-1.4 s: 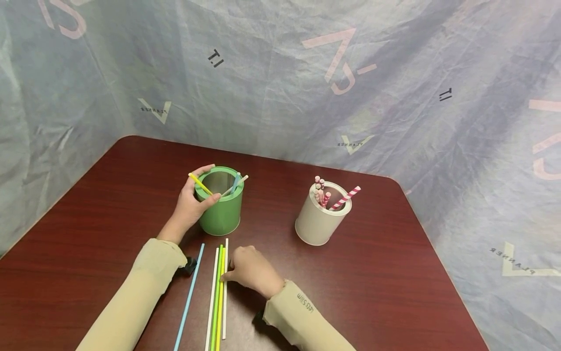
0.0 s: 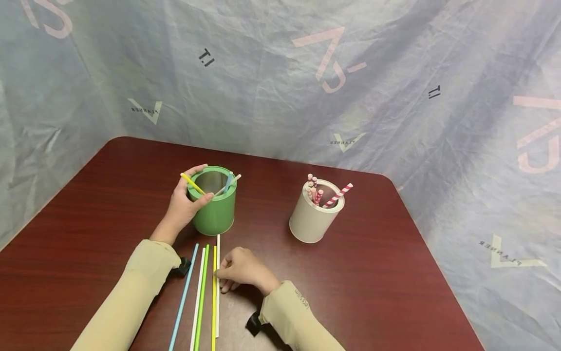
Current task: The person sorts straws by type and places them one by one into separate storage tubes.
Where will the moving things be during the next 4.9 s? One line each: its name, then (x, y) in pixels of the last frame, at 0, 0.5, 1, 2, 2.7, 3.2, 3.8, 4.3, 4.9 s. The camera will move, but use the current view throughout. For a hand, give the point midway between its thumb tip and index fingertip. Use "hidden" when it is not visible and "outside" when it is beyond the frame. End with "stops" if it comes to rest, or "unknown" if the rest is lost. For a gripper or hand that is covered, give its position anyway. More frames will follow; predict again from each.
white straw: (218, 285) (226, 260) (230, 252) (241, 214) (244, 171) (234, 172) (227, 178) (225, 185) (226, 187)
right hand: (216, 279) (227, 254) (229, 245) (239, 211) (238, 168) (227, 173) (221, 179) (221, 180) (242, 191)

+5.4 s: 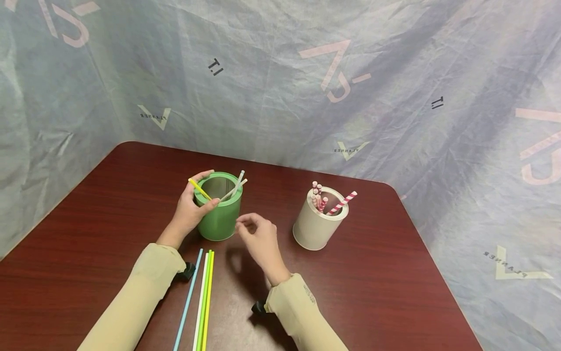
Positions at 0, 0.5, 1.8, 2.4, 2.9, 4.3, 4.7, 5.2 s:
yellow straw: (209, 301) (209, 301) (211, 302) (217, 298) (218, 277) (229, 244) (234, 217) (246, 191)
right hand: (237, 224) (215, 280) (208, 291) (210, 283) (212, 263) (224, 237) (226, 215) (238, 189)

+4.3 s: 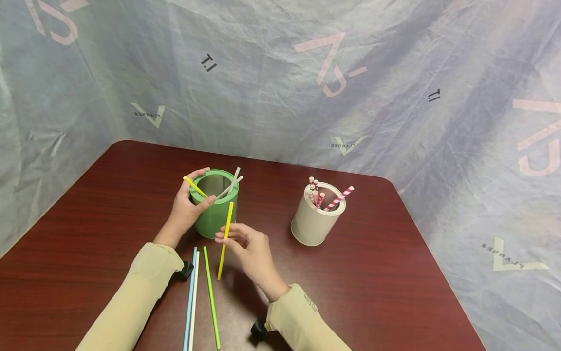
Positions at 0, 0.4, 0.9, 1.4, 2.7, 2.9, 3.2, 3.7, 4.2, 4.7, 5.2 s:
yellow straw: (225, 242) (229, 215) (240, 188) (236, 185) (229, 183) (231, 184) (227, 189) stops
right hand: (220, 235) (222, 213) (233, 186) (229, 185) (223, 184) (224, 184) (225, 184) (232, 186) (236, 192) (228, 207) (216, 225)

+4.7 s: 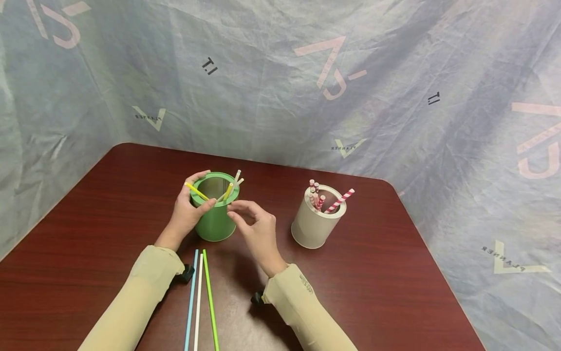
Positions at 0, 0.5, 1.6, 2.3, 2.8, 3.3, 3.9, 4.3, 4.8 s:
right hand: (228, 210) (217, 227) (207, 267) (209, 285) (211, 290) (216, 289) stops

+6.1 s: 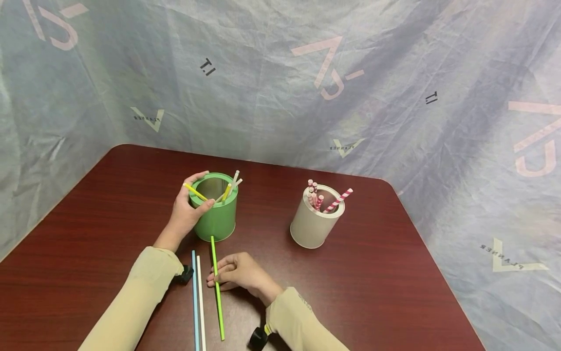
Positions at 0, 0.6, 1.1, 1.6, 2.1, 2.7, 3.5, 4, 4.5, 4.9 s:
green straw: (217, 288) (217, 281) (218, 269) (221, 250) (227, 231) (252, 191) (234, 182) (230, 179) (226, 190) (231, 189)
right hand: (212, 277) (210, 270) (211, 261) (216, 248) (221, 233) (246, 191) (230, 181) (225, 182) (225, 182) (233, 186)

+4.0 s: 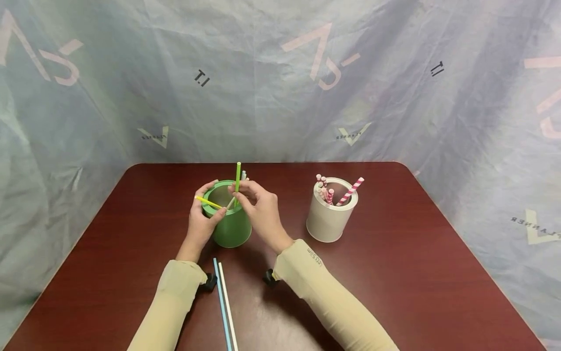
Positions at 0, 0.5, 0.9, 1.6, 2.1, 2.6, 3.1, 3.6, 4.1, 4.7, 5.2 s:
green straw: (238, 185) (236, 197) (241, 196) stops
right hand: (232, 190) (233, 190) (241, 193) (244, 217) (239, 228) (236, 237) (233, 244) (227, 260) (224, 279) (226, 303) (227, 302)

